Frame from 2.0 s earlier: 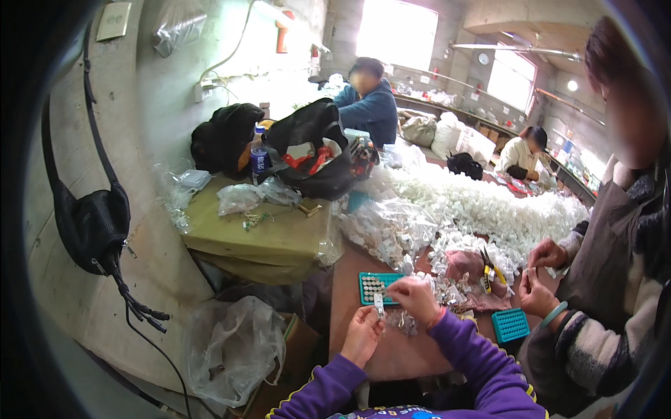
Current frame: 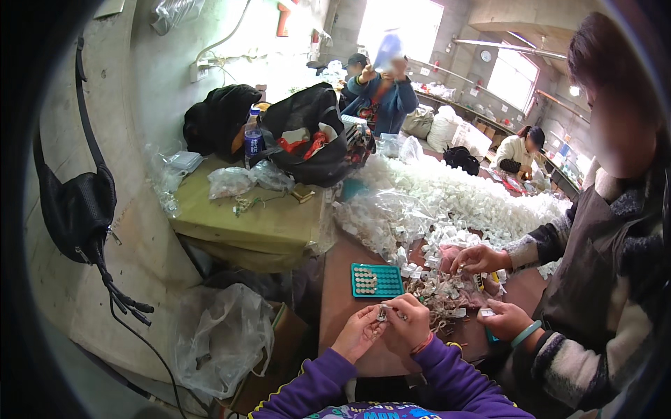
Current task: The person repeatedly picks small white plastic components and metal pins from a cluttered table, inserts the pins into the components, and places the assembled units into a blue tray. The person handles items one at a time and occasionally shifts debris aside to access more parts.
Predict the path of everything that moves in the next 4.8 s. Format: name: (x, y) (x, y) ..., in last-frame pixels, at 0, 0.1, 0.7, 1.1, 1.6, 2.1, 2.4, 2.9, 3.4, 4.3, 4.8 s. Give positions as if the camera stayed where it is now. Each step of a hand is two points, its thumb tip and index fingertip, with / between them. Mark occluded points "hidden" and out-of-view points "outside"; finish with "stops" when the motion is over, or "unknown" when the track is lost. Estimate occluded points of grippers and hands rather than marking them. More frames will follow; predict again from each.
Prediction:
white plastic battery case with LED wire: (382, 314) (381, 314) (378, 318) (376, 317) (360, 308) (362, 309) (362, 310) (377, 322) (378, 325) (378, 326) hidden
left hand: (373, 309)/(380, 308) (374, 310)/(380, 308) (369, 311)/(378, 310) (365, 313)/(371, 310) (352, 308)/(354, 300) (354, 310)/(355, 302) (355, 310)/(357, 302) (368, 317)/(376, 314) (370, 319)/(380, 316) (372, 322)/(380, 320) (413, 322)/(421, 316)
right hand: (388, 308)/(388, 302) (388, 310)/(387, 303) (380, 323)/(379, 309) (383, 323)/(383, 309) (399, 337)/(398, 332) (384, 340)/(383, 335) (383, 335)/(383, 331) (388, 316)/(387, 317) (387, 321)/(390, 319) (385, 331)/(388, 326) (433, 329)/(431, 329)

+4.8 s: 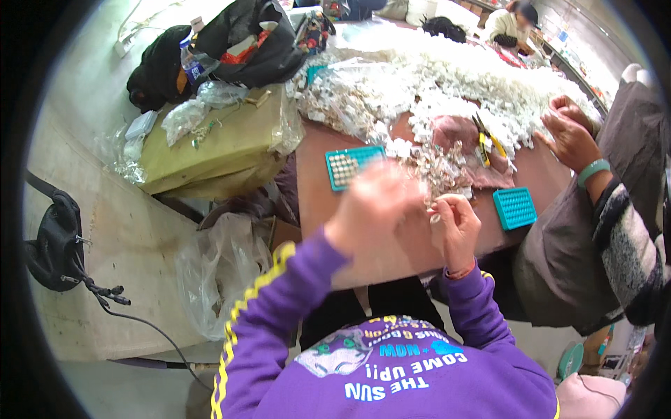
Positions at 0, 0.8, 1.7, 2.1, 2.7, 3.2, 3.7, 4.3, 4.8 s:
white plastic battery case: hidden hidden (384, 185) (353, 228) (361, 221) (390, 231) (386, 218) (356, 218) (375, 223)
coiled LED wire with metal contacts: hidden hidden hidden hidden hidden (429, 172) (430, 194) (417, 207) (410, 203)
left hand: (410, 194)/(418, 185) (390, 145)/(394, 144) (368, 176)/(372, 165) (349, 222)/(348, 212) (371, 215)/(369, 206) (385, 207)/(386, 206) (414, 206)/(408, 193) (381, 203)/(383, 196) (404, 210)/(402, 206)
right hand: (438, 202)/(437, 203) (451, 229)/(450, 226) (548, 249)/(561, 210) (444, 207)/(443, 196) (400, 184)/(401, 173) (432, 164)/(427, 156) (441, 182)/(433, 170) (432, 198)/(421, 187) (418, 215)/(417, 202)

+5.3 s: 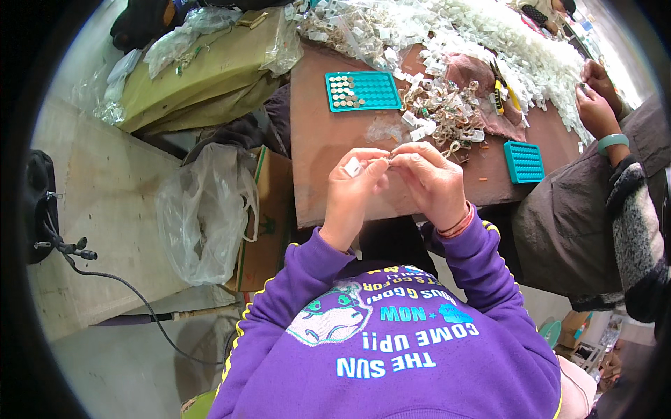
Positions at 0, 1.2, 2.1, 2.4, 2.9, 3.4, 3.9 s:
white plastic battery case: (352, 167) (380, 161) (375, 158) (363, 153) (368, 155) (369, 158) (369, 145)
coiled LED wire with metal contacts: (389, 160) (401, 201) (390, 199) (386, 198) (386, 195) (385, 191) (374, 186)
left hand: (381, 161)/(385, 155) (383, 177)/(373, 165) (381, 169)/(371, 169) (374, 164)/(363, 165) (382, 170)/(366, 168) (372, 164)/(363, 163) (357, 146)/(360, 150)
right hand: (400, 170)/(395, 159) (390, 176)/(388, 175) (389, 182)/(388, 177) (385, 185)/(384, 181) (387, 183)/(388, 177) (388, 181)/(390, 181) (373, 172)/(374, 170)

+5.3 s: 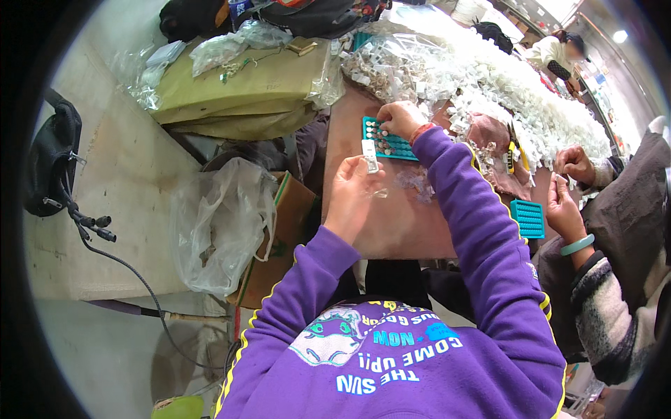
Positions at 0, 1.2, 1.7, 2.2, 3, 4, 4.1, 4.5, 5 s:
white plastic battery case: (370, 156) hidden (380, 179) (370, 162) (372, 160) (379, 161) (378, 160) (401, 176) (399, 189)
coiled LED wire with metal contacts: (377, 192) (371, 197) (376, 202) (378, 195) (376, 194) (374, 199) (374, 198) (395, 208) hidden
left hand: (361, 159)/(366, 158) (368, 166)/(368, 164) (370, 166)/(373, 170) (361, 163)/(364, 164) (365, 162)/(367, 161) (372, 168)/(377, 166) (373, 168)/(378, 165) (389, 172)/(397, 170) (387, 184)/(397, 179)
right hand: (383, 125)/(380, 118) (383, 175)/(385, 171) (390, 172)/(387, 166) (388, 151)/(387, 134) (395, 139)/(394, 136) (387, 190)/(383, 170) (391, 189)/(388, 169) (400, 171)/(401, 165) (403, 200)/(402, 183)

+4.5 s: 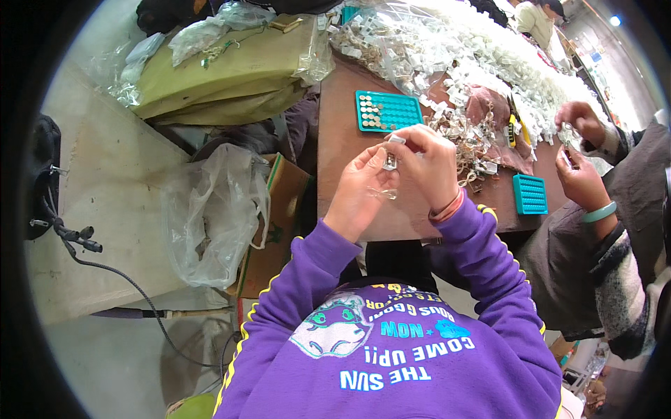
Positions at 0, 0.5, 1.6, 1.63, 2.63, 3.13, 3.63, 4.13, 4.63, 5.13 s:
white plastic battery case: (392, 154) (391, 169) (381, 170) (381, 172) (384, 177) (385, 179) (421, 203) hidden hidden hidden
left hand: (378, 149)/(387, 147) (376, 164)/(387, 157) (372, 174)/(374, 162) (372, 174)/(374, 162) (371, 173)/(382, 165) (374, 175)/(383, 168) (414, 213)/(424, 205) (438, 113)/(441, 106) (425, 103)/(424, 101) (428, 95)/(431, 85)
right hand: (391, 148)/(393, 140) (396, 182)/(394, 162) (410, 143)/(404, 138) (411, 142)/(405, 136) (396, 173)/(398, 171) (398, 179)/(399, 173) (448, 170)/(447, 163) (472, 199)/(470, 195) (489, 176)/(488, 171) (482, 100)/(482, 98)

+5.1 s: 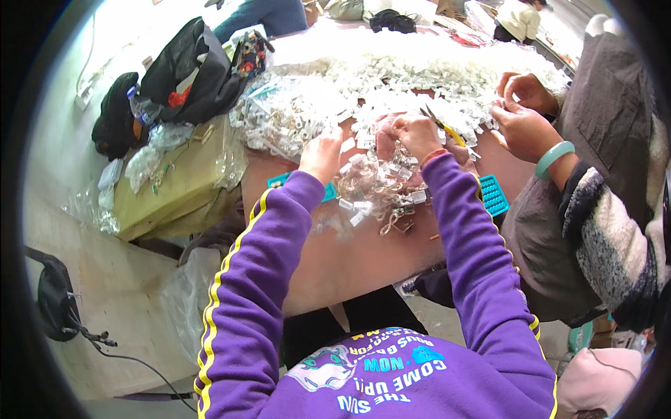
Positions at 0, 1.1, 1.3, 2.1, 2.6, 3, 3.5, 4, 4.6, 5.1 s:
white plastic battery case: hidden (304, 255) (286, 267) (287, 269) (294, 269) (295, 271) (296, 272) (292, 272) (301, 269) (299, 268)
coiled LED wire with metal contacts: hidden (339, 233) (322, 248) (325, 286) (322, 298) (317, 302) (321, 301) (330, 289) (342, 290) (340, 276)
left hand: (338, 150)/(337, 139) (320, 247)/(323, 232) (304, 256)/(307, 240) (305, 260)/(309, 255) (310, 264)/(320, 262) (310, 267)/(320, 267) (311, 268)/(320, 270) (309, 263)/(314, 260) (314, 261)/(322, 263) (312, 259)/(316, 259)
right hand: (392, 128)/(393, 126) (352, 218)/(359, 219) (338, 235)/(342, 237) (323, 265)/(319, 259) (332, 263)/(323, 256) (327, 275)/(318, 268) (326, 267)/(321, 261) (327, 276)/(325, 277) (332, 275)/(332, 280) (344, 266)/(347, 262)

